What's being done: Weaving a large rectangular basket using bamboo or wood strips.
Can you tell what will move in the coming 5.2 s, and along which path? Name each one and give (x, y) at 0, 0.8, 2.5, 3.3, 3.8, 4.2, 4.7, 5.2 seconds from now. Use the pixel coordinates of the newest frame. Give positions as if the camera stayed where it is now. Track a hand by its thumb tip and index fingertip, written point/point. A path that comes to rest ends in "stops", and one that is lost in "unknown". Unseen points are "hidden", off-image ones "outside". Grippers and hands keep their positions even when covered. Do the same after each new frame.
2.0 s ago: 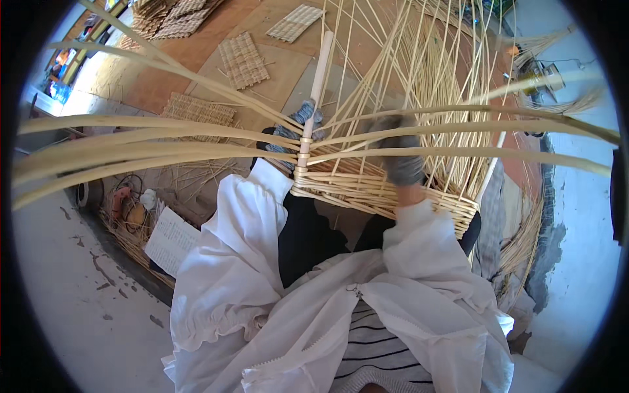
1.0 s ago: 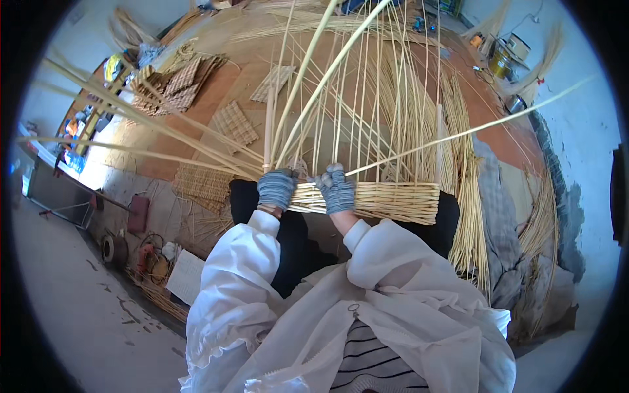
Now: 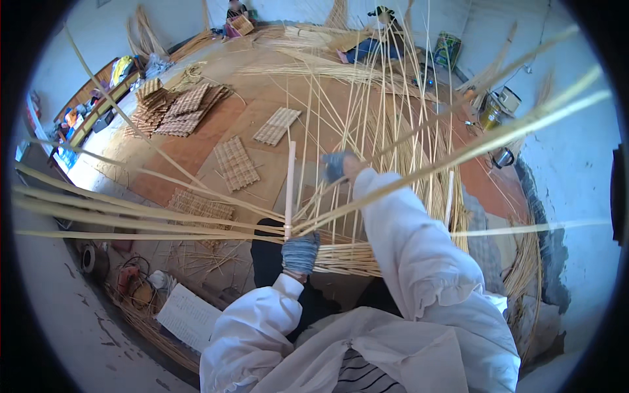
rectangular woven basket: (364, 257) (367, 254) (374, 260) (385, 260) (367, 261) (389, 263) (379, 260) (364, 262)
long thin weaving strip: (470, 210) (459, 206) (467, 231) (493, 242) (501, 210) (520, 219) (504, 248) (493, 229)
left hand: (319, 235)/(308, 242) (320, 233)/(317, 231) (372, 233)/(353, 220) (399, 230)/(383, 206) (393, 235)/(380, 239) (414, 271)/(420, 234) (433, 247)/(422, 235) (426, 257)/(409, 245)
right hand: (326, 150)/(324, 160) (392, 216)/(385, 217) (414, 236)/(413, 231) (449, 243)/(448, 238) (458, 227)/(461, 215) (475, 235)/(472, 228) (471, 248)/(471, 245) (462, 232)/(461, 231)

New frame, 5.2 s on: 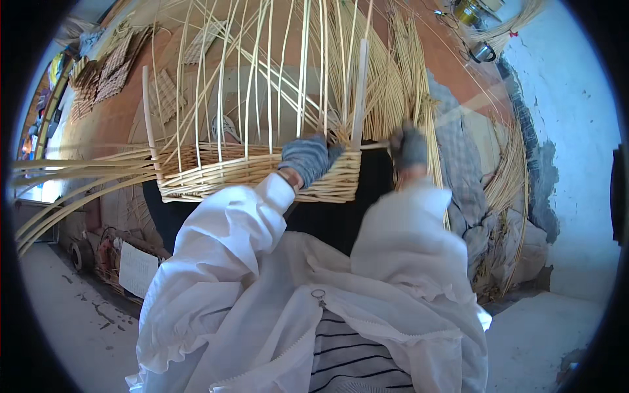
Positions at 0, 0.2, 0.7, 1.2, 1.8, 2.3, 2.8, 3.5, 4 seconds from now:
rectangular woven basket: (258, 174) (266, 172) (264, 171) (235, 165) (229, 142) (239, 158) (263, 160) (266, 154) (228, 159)
long thin weaving strip: (447, 116) (480, 154) (457, 124) stops
long thin weaving strip: hidden hidden hidden hidden (107, 81) (271, 110) (254, 217) (198, 45) hidden
left hand: (344, 157)/(323, 142) (349, 188)/(352, 145) (257, 170)/(265, 148) (189, 158)/(175, 154) (198, 132)/(189, 132) (196, 153)/(183, 146) (200, 153)/(185, 147) (202, 145)/(189, 143) (196, 146)/(183, 145)
right hand: (403, 120)/(401, 117) (420, 142)/(418, 145) (328, 197)/(321, 148) (143, 156)/(148, 141) (125, 148)/(133, 144) (232, 118)/(232, 119) (210, 177)/(203, 162) (202, 93)/(203, 97) (207, 84)/(212, 79)

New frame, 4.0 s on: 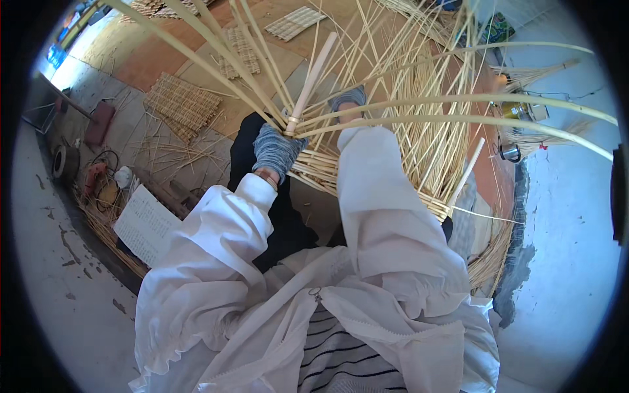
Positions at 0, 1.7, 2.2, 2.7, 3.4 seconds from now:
rectangular woven basket: (334, 172) (368, 194) (364, 198) (363, 194) (374, 199)
long thin weaving strip: hidden (500, 206) (516, 179) (528, 154) (456, 89)
left hand: (306, 141)/(284, 130) (332, 148)/(331, 130) (348, 164)/(338, 157) (358, 144)/(350, 133) (390, 172)/(377, 162)
right hand: (330, 84)/(333, 81) (401, 172)/(396, 167) (385, 119)/(391, 113) (425, 182)/(428, 168) (421, 116)/(438, 99)

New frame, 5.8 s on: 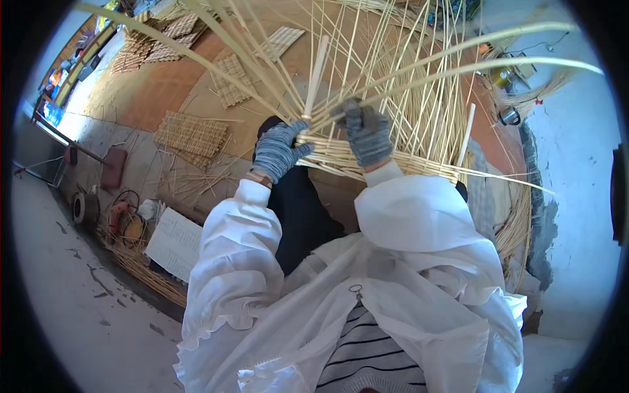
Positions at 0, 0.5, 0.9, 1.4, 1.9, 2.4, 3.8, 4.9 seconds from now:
rectangular woven basket: (378, 162) (365, 162) (372, 170) (361, 174) (375, 172) (376, 172) (378, 175) (391, 172)
long thin weaving strip: (403, 72) (462, 163) (460, 144) (462, 154) (463, 163) (491, 122) (482, 126) (499, 250)
left hand: (304, 146)/(296, 130) (302, 150)/(296, 134) (328, 153)/(324, 145) (329, 144)/(318, 147) (361, 151)/(353, 134) (380, 141)/(363, 145) (418, 154)/(394, 150) (444, 196)/(430, 170)
right hand: (340, 115)/(339, 118) (385, 143)/(380, 142) (383, 151)/(387, 150) (381, 113)/(378, 108) (418, 157)/(422, 153) (434, 153)/(432, 148) (450, 146)/(448, 147) (468, 177)/(467, 176)

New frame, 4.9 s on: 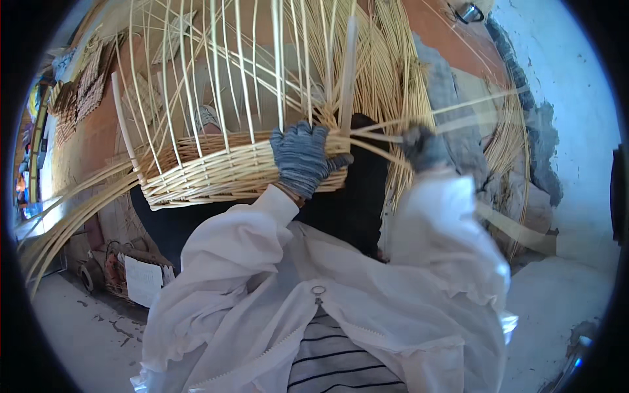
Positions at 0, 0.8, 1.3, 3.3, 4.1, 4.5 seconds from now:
rectangular woven basket: (244, 169) (237, 177) (245, 166) (207, 162) (197, 174) (210, 177)
long thin weaving strip: (472, 204) (514, 167) (503, 140) stops
long thin weaving strip: hidden hidden hidden (281, 85) (209, 20) (336, 37)
left hand: (349, 160)/(320, 130) (421, 159)/(409, 146) (253, 139)/(253, 137) (165, 166)/(155, 158) (172, 163)/(165, 154) (141, 235)/(136, 225)
right hand: (405, 109)/(403, 107) (382, 104)/(385, 72) (336, 130)/(333, 113) (221, 127)/(222, 126) (222, 99)/(217, 111) (235, 107)/(239, 113)

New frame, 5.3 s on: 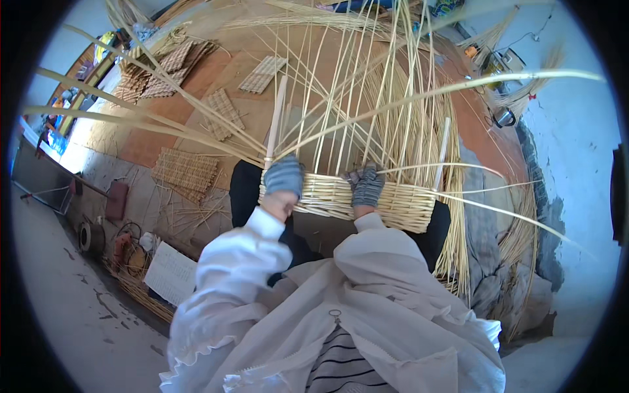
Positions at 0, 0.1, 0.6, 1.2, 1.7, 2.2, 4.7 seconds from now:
rectangular woven basket: (349, 196) (344, 197) (341, 199) (351, 199) (355, 204) (362, 199) (349, 192)
long thin weaving strip: (442, 165) (457, 160) (364, 57) (492, 126) (400, 63) (506, 157) hidden
left hand: (298, 171)/(293, 170) (321, 169)/(309, 165) (328, 162)/(314, 170) (348, 154)/(321, 142) (371, 176)/(357, 179) (377, 172)/(353, 167) (282, 183)/(268, 174)
right hand: (369, 161)/(368, 167) (368, 167)/(370, 168) (348, 107)/(356, 98) (398, 162)/(396, 160) (386, 111)/(392, 99) (441, 175)/(438, 168) (295, 131)/(295, 129)

